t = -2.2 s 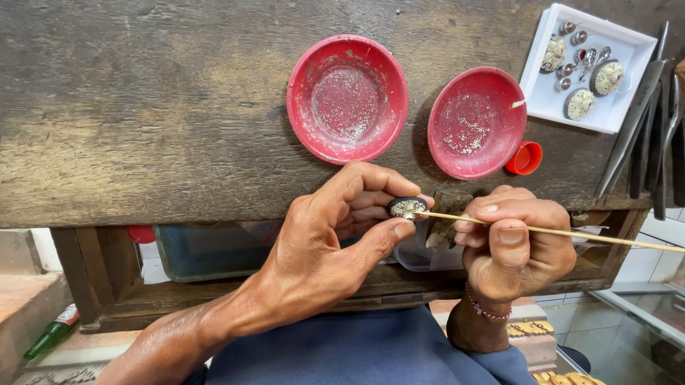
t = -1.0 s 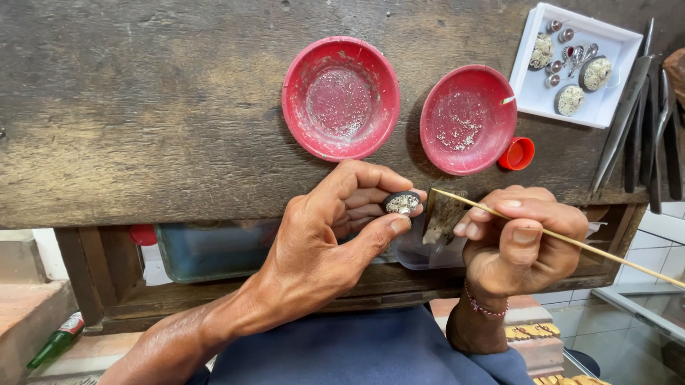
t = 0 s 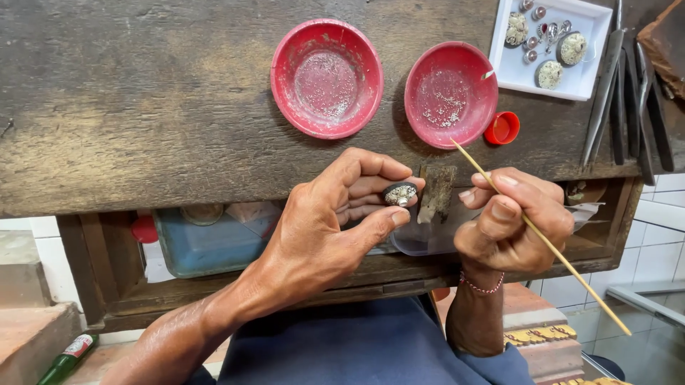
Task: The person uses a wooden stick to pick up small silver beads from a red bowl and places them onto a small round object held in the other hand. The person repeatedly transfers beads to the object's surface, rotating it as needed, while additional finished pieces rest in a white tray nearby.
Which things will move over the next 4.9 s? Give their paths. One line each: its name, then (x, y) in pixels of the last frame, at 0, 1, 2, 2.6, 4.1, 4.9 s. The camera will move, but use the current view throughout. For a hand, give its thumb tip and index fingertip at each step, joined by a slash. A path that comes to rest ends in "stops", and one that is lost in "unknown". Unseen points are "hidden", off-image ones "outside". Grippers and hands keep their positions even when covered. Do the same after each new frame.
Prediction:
thin wooden stick: (538, 233) (538, 243) (523, 238) (556, 211) (614, 184) (611, 183)
round black and silver ornament: (400, 194) (411, 184) (405, 180) (403, 179) stops
left hand: (406, 218)/(402, 180) (405, 212)/(418, 164) (410, 209)/(405, 165) (405, 207)/(403, 164) (400, 205)/(398, 164) (399, 205)/(396, 166)
right hand: (512, 199)/(509, 185) (509, 204)/(503, 188) (500, 206)/(498, 193) (532, 191)/(539, 179) (567, 149)/(559, 149) (562, 149)/(555, 149)

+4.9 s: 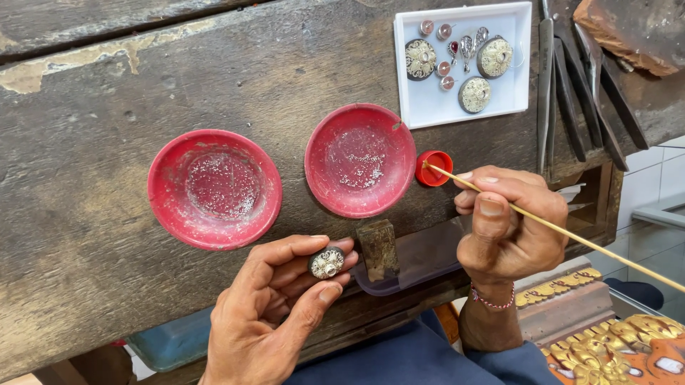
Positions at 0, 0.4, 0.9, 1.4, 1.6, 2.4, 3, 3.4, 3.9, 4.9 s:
thin wooden stick: (554, 226) (554, 225) (554, 226) (553, 226) (554, 227) (553, 231) (557, 230) (556, 231) (555, 229) (503, 299)
round black and silver ornament: (326, 263) (326, 263) (326, 262) (326, 263) (326, 263) (326, 263) (325, 265) (324, 263) (324, 264) (309, 271)
left hand: (331, 291)/(321, 248) (330, 291)/(320, 248) (332, 290)/(322, 246) (330, 290)/(322, 248) (330, 289)/(322, 248) (330, 288)/(321, 248) (330, 291)/(322, 250) (327, 290)/(319, 250) (330, 288)/(322, 250) (319, 294)/(309, 257)
right hand: (495, 193)/(494, 183) (496, 192)/(495, 182) (494, 194)/(492, 183) (498, 196)/(496, 186) (496, 196)/(493, 185) (491, 193)/(488, 185) (506, 199)/(503, 190) (495, 193)/(492, 183) (497, 196)/(494, 185) (477, 294)/(482, 265)

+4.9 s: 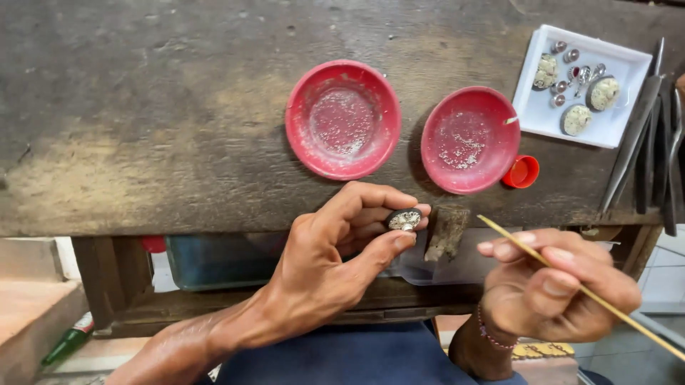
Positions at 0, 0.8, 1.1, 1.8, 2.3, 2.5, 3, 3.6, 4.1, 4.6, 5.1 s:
thin wooden stick: (586, 291) (547, 301) (545, 302) (532, 300) (533, 301) (533, 299) (572, 287) (591, 237) stops
right hand: (569, 278)/(563, 262) (491, 268)/(491, 252) (487, 265)/(488, 253) (477, 263)/(480, 253) (481, 268)/(481, 252) (487, 268)/(485, 254) (534, 262)/(523, 248) (538, 195)/(526, 194) (535, 193)/(527, 195) (533, 194)/(525, 196) (538, 201)/(535, 200)

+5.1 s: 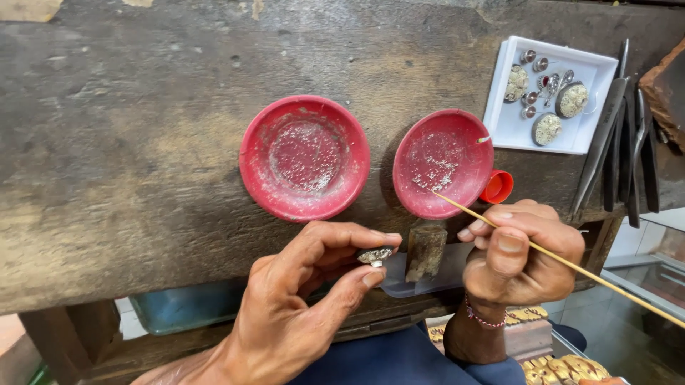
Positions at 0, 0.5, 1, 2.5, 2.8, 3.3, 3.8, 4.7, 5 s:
thin wooden stick: (561, 260) (532, 299) (532, 298) (579, 262) (575, 253) (570, 249) (569, 246) (571, 248) (576, 269)
right hand: (512, 226)/(508, 218) (488, 280)/(471, 266) (478, 279)/(466, 264) (525, 219)/(504, 212) (523, 209)/(507, 204) (521, 208)/(510, 205) (519, 206)/(509, 201) (520, 206)/(500, 207) (524, 230)/(517, 221)

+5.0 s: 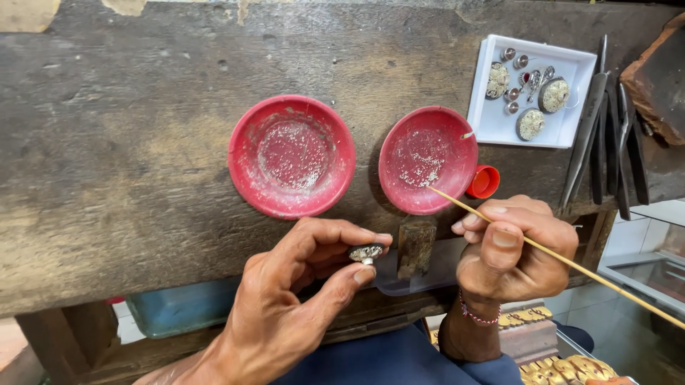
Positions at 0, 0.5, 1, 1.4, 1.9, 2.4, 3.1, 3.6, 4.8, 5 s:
thin wooden stick: (559, 258) (517, 296) (515, 292) (511, 288) (509, 286) (507, 286) (506, 288) (508, 289) (589, 257) (587, 258)
right hand: (507, 222)/(501, 214) (477, 282)/(460, 265) (466, 272)/(452, 260) (465, 270)/(450, 257) (464, 271)/(448, 255) (464, 272)/(451, 260) (463, 272)/(448, 258) (467, 272)/(450, 261) (546, 217)/(537, 214) (542, 219)/(532, 213)

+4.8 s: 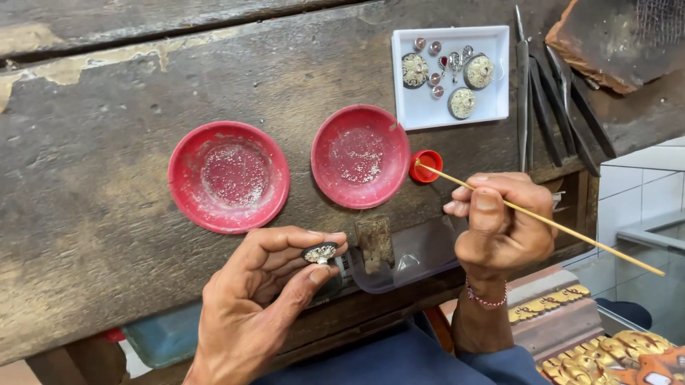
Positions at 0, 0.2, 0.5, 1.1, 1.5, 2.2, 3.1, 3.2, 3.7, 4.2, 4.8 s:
thin wooden stick: (538, 217) (537, 218) (534, 218) (533, 221) (540, 223) (474, 281) (456, 293) (458, 291) (460, 296) (543, 226) (534, 219)
right hand: (490, 186)/(486, 185) (486, 188)/(482, 185) (483, 185)/(480, 185) (485, 187)/(482, 184) (497, 192)/(490, 188) (423, 264)/(410, 246) (403, 273)/(397, 253) (403, 271)/(393, 253) (409, 278)/(410, 259) (500, 191)/(493, 187) (481, 185)/(478, 182)

